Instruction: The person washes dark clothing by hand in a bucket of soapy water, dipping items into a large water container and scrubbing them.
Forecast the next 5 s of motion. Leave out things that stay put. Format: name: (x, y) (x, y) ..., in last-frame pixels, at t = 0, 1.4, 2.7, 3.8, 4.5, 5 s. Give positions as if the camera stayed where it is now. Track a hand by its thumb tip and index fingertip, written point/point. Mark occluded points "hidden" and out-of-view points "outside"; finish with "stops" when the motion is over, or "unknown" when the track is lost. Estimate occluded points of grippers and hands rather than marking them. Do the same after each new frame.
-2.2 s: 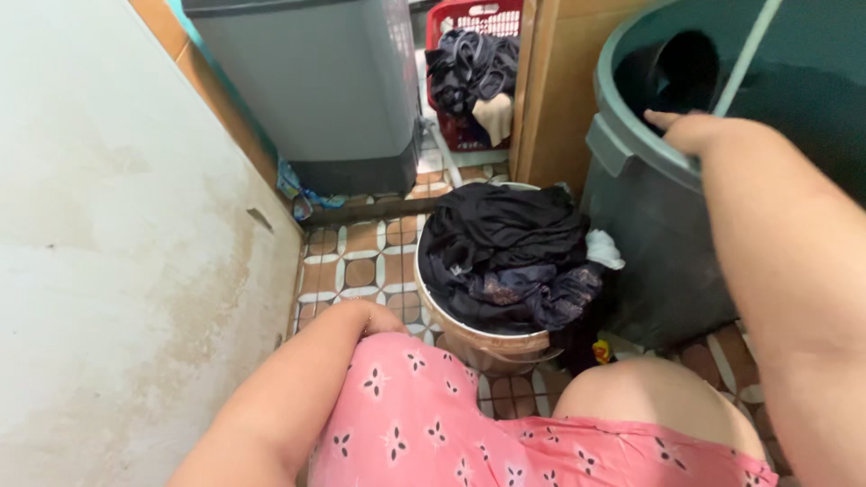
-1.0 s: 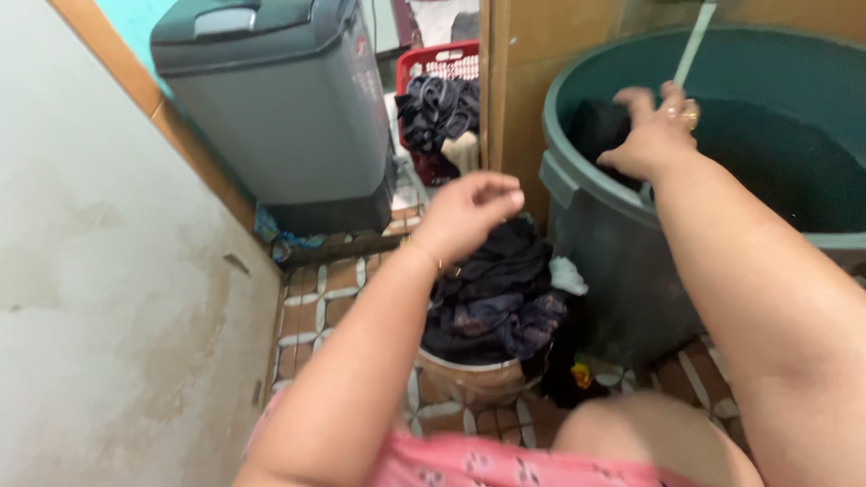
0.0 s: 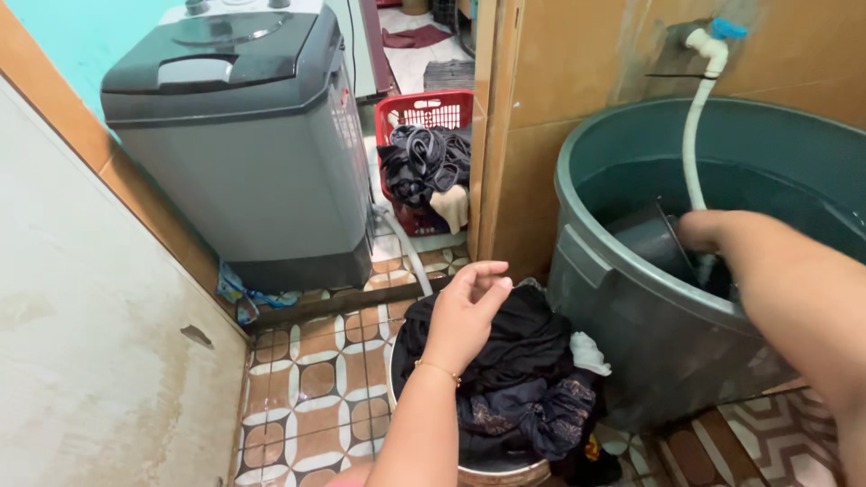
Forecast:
black water dipper: (649, 241) (606, 152) (791, 178) stops
small black garment: (514, 338) (514, 338) (514, 338) (487, 310) (521, 291) (485, 317)
left hand: (507, 285)/(504, 270) (517, 317)/(489, 304) (475, 332)/(461, 303) (489, 333)/(462, 310) (463, 299)/(449, 287) (483, 330)/(476, 313)
right hand: (658, 242)/(666, 222) (634, 159)/(641, 162) (502, 362)/(503, 309) (512, 327)/(504, 297) (571, 254)/(573, 215) (491, 341)/(494, 326)

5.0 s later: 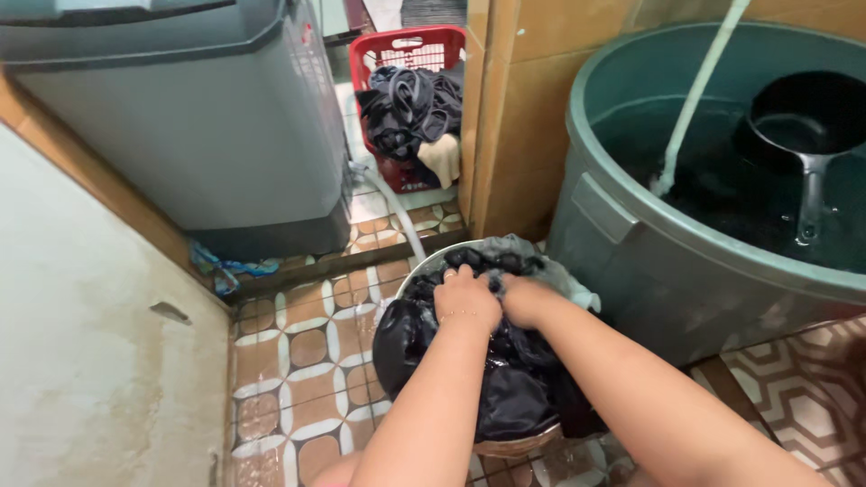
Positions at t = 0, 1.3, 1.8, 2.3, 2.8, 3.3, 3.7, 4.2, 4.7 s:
small black garment: (494, 281) (584, 200) (524, 272) (500, 300) (541, 284) outside outside hidden hidden
navy patterned garment: (514, 349) (514, 349) (514, 349) (514, 349) (514, 349) (514, 349) (514, 349) (516, 326) (594, 242)
left hand: (492, 295)/(483, 277) (551, 299)/(519, 239) (528, 286)/(514, 237) (481, 228)/(515, 252) (544, 280)/(531, 257) outside (664, 271)/(646, 248) (492, 345)/(479, 289) (509, 316)/(484, 262)
right hand: (498, 305)/(500, 289) (577, 228)/(567, 186) (511, 307)/(513, 243) (523, 327)/(503, 300) (551, 264)/(541, 273) outside outside/(863, 337) (534, 336)/(531, 318) (628, 209)/(605, 191)

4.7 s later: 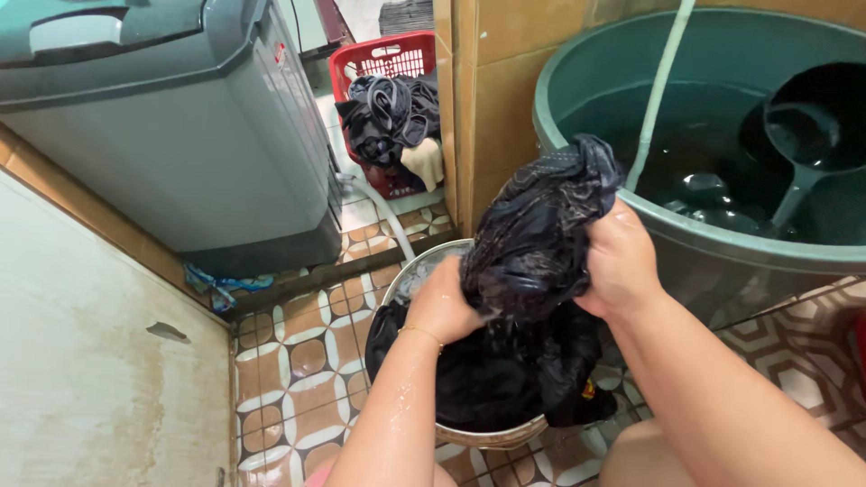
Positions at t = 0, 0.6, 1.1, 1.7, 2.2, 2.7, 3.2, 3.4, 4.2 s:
navy patterned garment: (539, 230) (501, 291) (484, 329) (488, 315) (482, 304) stops
grey garment: (419, 280) (419, 280) (419, 280) (419, 280) (484, 237) (487, 281) (479, 296) (478, 309) (465, 275)
left hand: (485, 307)/(459, 259) (466, 298)/(450, 259) (470, 292)/(466, 290) (465, 273)/(444, 256) (464, 171)/(464, 190) (374, 189)/(381, 198) (464, 295)/(457, 284) (458, 295)/(451, 296) (449, 224)/(433, 223)
right hand: (574, 196)/(552, 182) (525, 258)/(530, 246) (492, 298)/(491, 286) (517, 319)/(503, 309) (496, 259)/(494, 231) (550, 211)/(552, 185) (490, 295)/(489, 274) (487, 294)/(485, 280) (493, 270)/(496, 258)

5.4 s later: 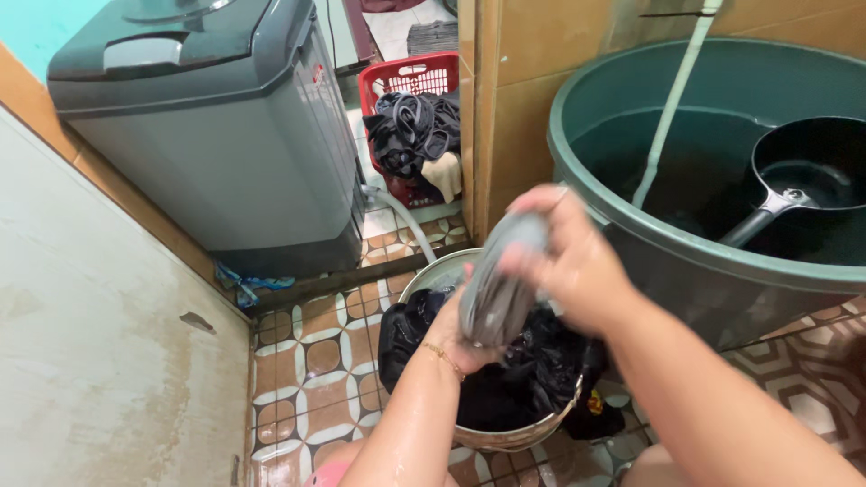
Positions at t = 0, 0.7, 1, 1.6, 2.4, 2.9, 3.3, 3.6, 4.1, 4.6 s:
grey garment: (501, 281) (509, 314) (565, 312) outside hidden hidden hidden hidden hidden hidden
small white cloth: (564, 295) (564, 295) (564, 295) (564, 295) (532, 284) (476, 313) (483, 303) (486, 307) (495, 293) (508, 317)
left hand: (465, 262)/(509, 274) (529, 321)/(528, 318) (601, 355)/(587, 331) outside (477, 269)/(470, 262) (468, 280)/(453, 269) (453, 280)/(436, 271) (453, 274)/(449, 274) (471, 271)/(501, 284) (535, 357)/(534, 327)
right hand: (507, 281)/(517, 227) (496, 283)/(493, 272) (552, 303)/(562, 279) outside (552, 273)/(547, 271) (486, 308)/(492, 307) (497, 308)/(498, 304) (502, 283)/(500, 286) (495, 275)/(507, 265) (479, 314)/(506, 316)

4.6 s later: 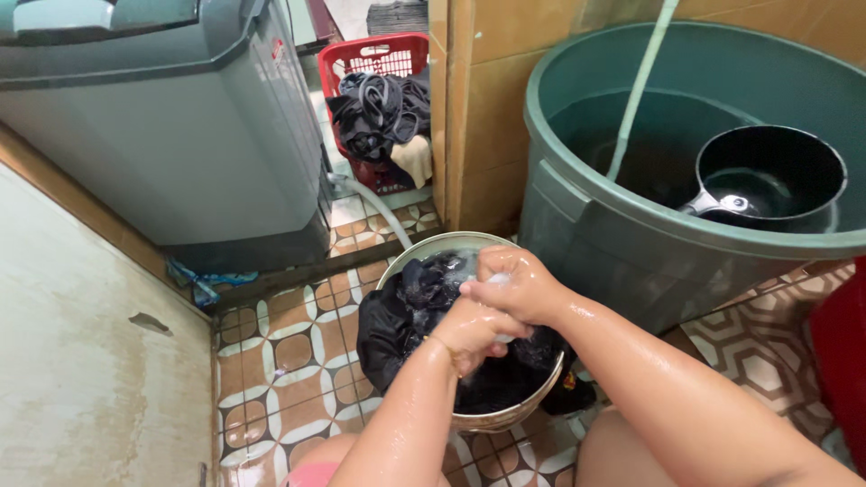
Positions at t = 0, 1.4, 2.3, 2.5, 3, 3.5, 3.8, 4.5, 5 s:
black water dipper: (769, 176) (661, 135) (602, 130) (622, 48) (614, 16) (627, 0) (608, 157) (660, 25) (609, 39)
left hand: (524, 328)/(521, 299) (586, 157)/(553, 99) (582, 152)/(511, 106) (533, 148)/(502, 137) (479, 251)/(463, 244) (462, 281)/(458, 272) (505, 161)/(472, 150) (523, 171)/(508, 168) (467, 288)/(454, 284)
right hand: (467, 289)/(494, 289) (695, 179)/(703, 127) (610, 123)/(614, 136) (623, 98)/(628, 107) (610, 107)/(621, 108) (629, 111)/(639, 88) (613, 187)/(624, 193) (625, 94)/(638, 102) (607, 120)/(620, 94)

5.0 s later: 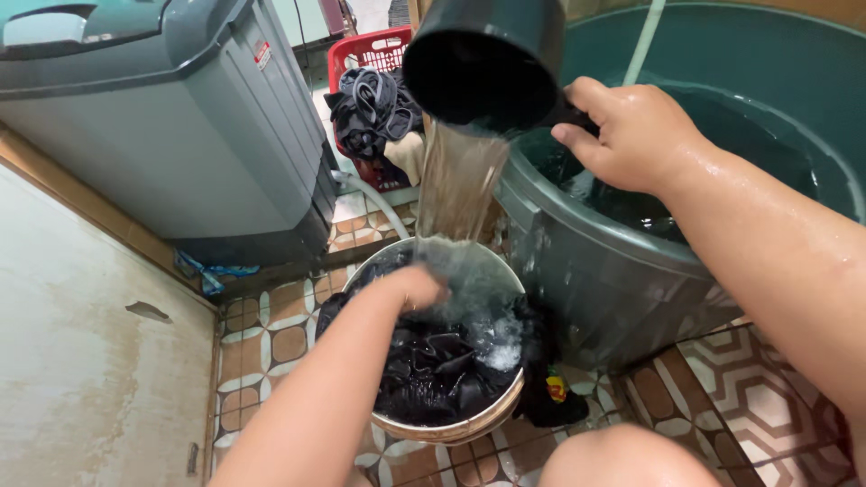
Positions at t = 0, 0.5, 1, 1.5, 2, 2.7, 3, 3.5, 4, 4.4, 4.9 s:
black water dipper: (484, 65) (512, 134) stops
large black garment: (480, 368) (480, 368) (513, 358) (400, 253) (419, 258) (446, 284) (445, 296) (413, 290) (450, 314) (460, 334) (421, 287)
left hand: (444, 297)/(434, 292) (418, 278)/(416, 255) (409, 274)/(404, 252) (422, 272)/(432, 248) (311, 237)/(315, 221) (452, 297)/(448, 271) (470, 289)/(443, 272) (348, 267)/(360, 256) (421, 325)/(436, 282) (445, 299)/(444, 283) (353, 256)/(369, 239)
right hand: (562, 134)/(577, 107) (627, 156)/(635, 132) (530, 339)/(533, 320) (464, 193)/(456, 183) (586, 139)/(574, 155) (485, 264)/(487, 220) (500, 280)/(475, 282) (542, 259)/(497, 235) (488, 337)/(477, 299) (460, 315)/(456, 296) (509, 299)/(488, 279)

